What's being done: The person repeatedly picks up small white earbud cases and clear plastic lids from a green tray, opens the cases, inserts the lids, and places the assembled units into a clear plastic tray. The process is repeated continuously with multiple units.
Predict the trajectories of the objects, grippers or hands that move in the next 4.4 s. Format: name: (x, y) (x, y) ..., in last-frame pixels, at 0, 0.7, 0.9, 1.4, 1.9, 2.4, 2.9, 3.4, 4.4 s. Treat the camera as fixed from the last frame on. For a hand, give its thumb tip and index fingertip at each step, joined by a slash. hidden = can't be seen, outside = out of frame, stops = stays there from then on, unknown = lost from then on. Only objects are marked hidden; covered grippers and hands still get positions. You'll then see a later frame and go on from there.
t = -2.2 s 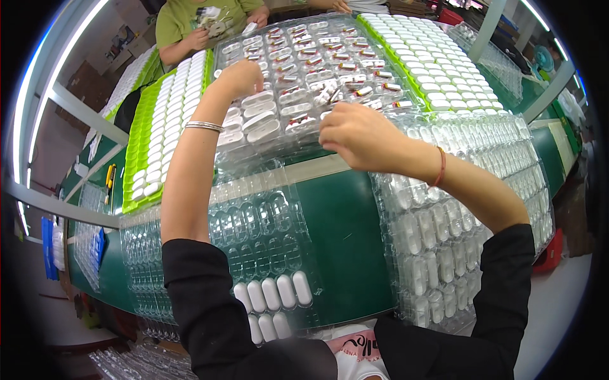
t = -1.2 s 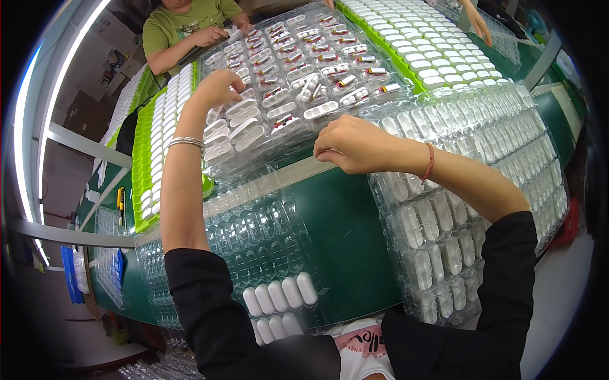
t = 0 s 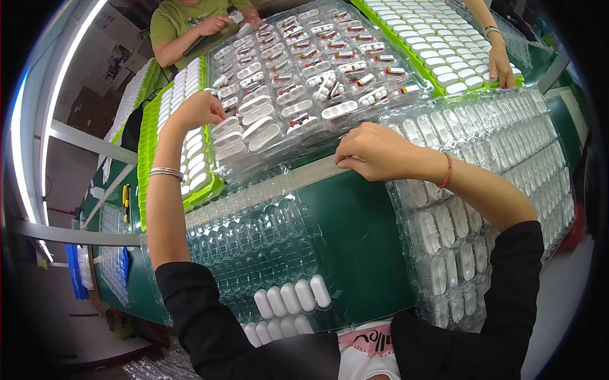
white earbud case insert with battery: (228, 103) (229, 100) (217, 78) (228, 84) stops
white earbud case insert with battery: hidden hidden hidden hidden hidden (326, 157) (332, 189) (334, 199) (343, 189)
left hand: (217, 122)/(220, 117) (217, 105)/(216, 103) (207, 85)/(205, 82) (243, 72)/(245, 69) (237, 65)/(238, 63) (302, 157)/(313, 150) (322, 207)/(318, 190) (324, 216)/(311, 205) (334, 207)/(320, 168)
right hand: (346, 163)/(346, 163) (348, 164)/(347, 164) (344, 165)/(343, 164) (346, 168)/(347, 167) (340, 164)/(342, 163) (342, 135)/(311, 155) (348, 208)/(329, 180) (351, 220)/(333, 186) (352, 204)/(329, 155)

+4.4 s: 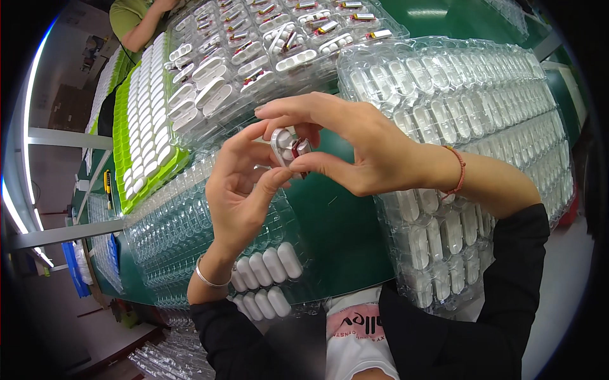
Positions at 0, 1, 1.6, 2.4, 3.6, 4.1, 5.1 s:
white earbud case insert with battery: (290, 147) (283, 181) (296, 195) (274, 160) (266, 171) (269, 174) (270, 167)
left hand: (284, 169)/(267, 125) (302, 187)/(284, 168) (308, 195)/(293, 179) (304, 176)/(274, 151) (297, 179)/(266, 157) (299, 181)/(268, 158) (297, 185)/(265, 159)
right hand: (303, 164)/(263, 108) (304, 183)/(302, 165) (319, 187)/(310, 172) (301, 155)/(305, 119) (310, 159)/(289, 162) (309, 164)/(291, 166) (311, 155)/(292, 158)

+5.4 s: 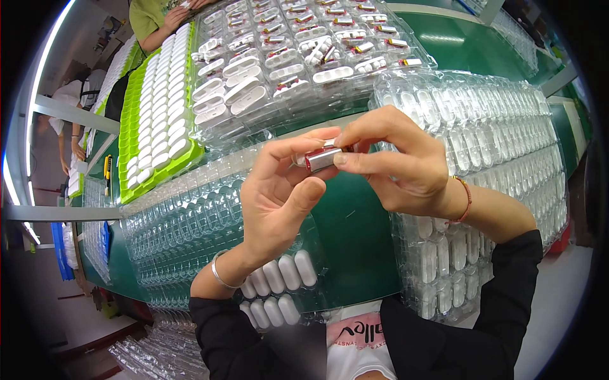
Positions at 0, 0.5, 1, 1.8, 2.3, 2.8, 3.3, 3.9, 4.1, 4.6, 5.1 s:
white earbud case insert with battery: (319, 157) (262, 57) hidden hidden hidden hidden hidden hidden hidden hidden hidden
white earbud case insert with battery: hidden hidden hidden (237, 19) (311, 155) (313, 164) (318, 141) (328, 156) (333, 153) (328, 115) (316, 135)
left hand: (326, 178)/(316, 143) (255, 61)/(255, 56) (227, 36)/(226, 30) (244, 32)/(235, 22) (309, 168)/(299, 131) (307, 177)/(314, 146) (322, 159)/(312, 128) (327, 172)/(322, 145) (333, 169)/(324, 141) (329, 129)/(313, 103) (320, 155)/(304, 120)
right hand: (355, 159)/(343, 161) (352, 158)/(321, 142) (348, 172)/(316, 155) (339, 161)/(322, 141) (335, 175)/(332, 142) (346, 165)/(326, 156) (335, 159)/(331, 129) (343, 158)/(344, 141) (349, 152)/(354, 139) (357, 112)/(366, 86) (357, 138)/(340, 121)

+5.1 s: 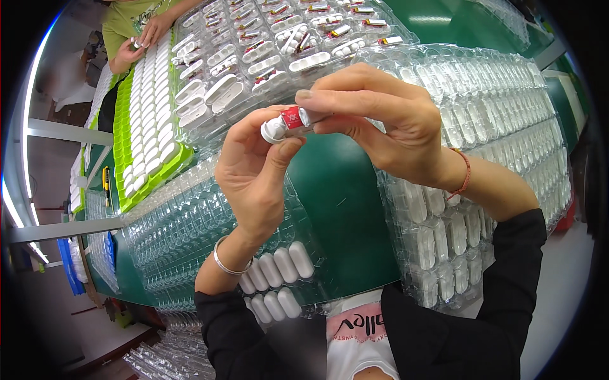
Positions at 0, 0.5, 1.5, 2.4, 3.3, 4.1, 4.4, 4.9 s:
white earbud case insert with battery: (286, 123) (289, 135) (296, 141) hidden hidden hidden hidden hidden
white earbud case insert with battery: hidden hidden hidden hidden (221, 26) (296, 133) (304, 141) (310, 149)
left hand: (294, 144)/(274, 111) (300, 151)/(281, 121) (291, 155)/(290, 123) (177, 34)/(166, 33) (212, 38)/(211, 35) (292, 159)/(286, 114) (295, 157)/(288, 127) (305, 166)/(295, 140)
right hand: (330, 122)/(304, 106) (329, 130)/(307, 118) (333, 143)/(318, 132) (314, 147)/(300, 134) (319, 131)/(310, 120) (322, 137)/(312, 119) (321, 142)/(301, 126) (325, 156)/(313, 139)

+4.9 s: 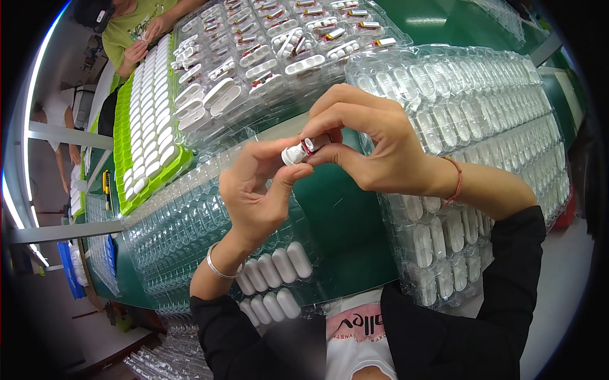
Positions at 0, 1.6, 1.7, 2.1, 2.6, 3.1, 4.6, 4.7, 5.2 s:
white earbud case insert with battery: (304, 149) (291, 153) (288, 152) (291, 146) (184, 50) hidden hidden hidden hidden
white earbud case body shell: hidden hidden hidden hidden hidden (165, 45) (296, 202) (301, 199) (280, 204)
left hand: (301, 166)/(290, 141) (294, 179)/(270, 146) (290, 179)/(266, 145) (288, 162)/(273, 138) (185, 60)/(177, 56) (168, 56)/(169, 42) (278, 217)/(288, 181) (283, 216)/(295, 179) (269, 216)/(271, 181)
right hand: (319, 155)/(307, 139) (314, 154)/(296, 132) (312, 153)/(294, 127) (322, 145)/(305, 131) (313, 145)/(293, 113) (320, 148)/(301, 138) (531, 72)/(532, 71) (526, 70)/(528, 68) (526, 62)/(530, 61)

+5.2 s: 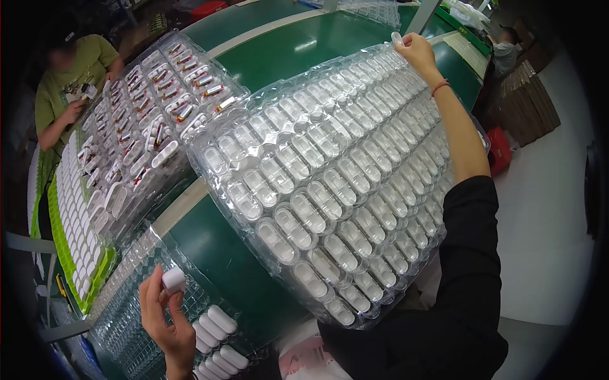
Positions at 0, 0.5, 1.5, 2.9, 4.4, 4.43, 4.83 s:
white earbud case body shell: (173, 280) (202, 251) (202, 272) (211, 266) (184, 248) (179, 240) (221, 128)
white oval earbud case lid: (397, 40) (233, 193) (218, 249) (220, 248) (185, 224) (179, 214) (224, 106)
left hand: (171, 291)/(159, 265) (200, 263)/(194, 231) (211, 286)/(185, 255) (210, 279)/(199, 247) (188, 259)/(173, 235) (186, 252)/(170, 228) (195, 91)/(193, 85)
right hand: (393, 47)/(399, 43) (222, 195)/(223, 197) (231, 269)/(193, 230) (234, 253)/(191, 231) (213, 241)/(184, 223) (212, 240)/(184, 223) (244, 136)/(238, 131)

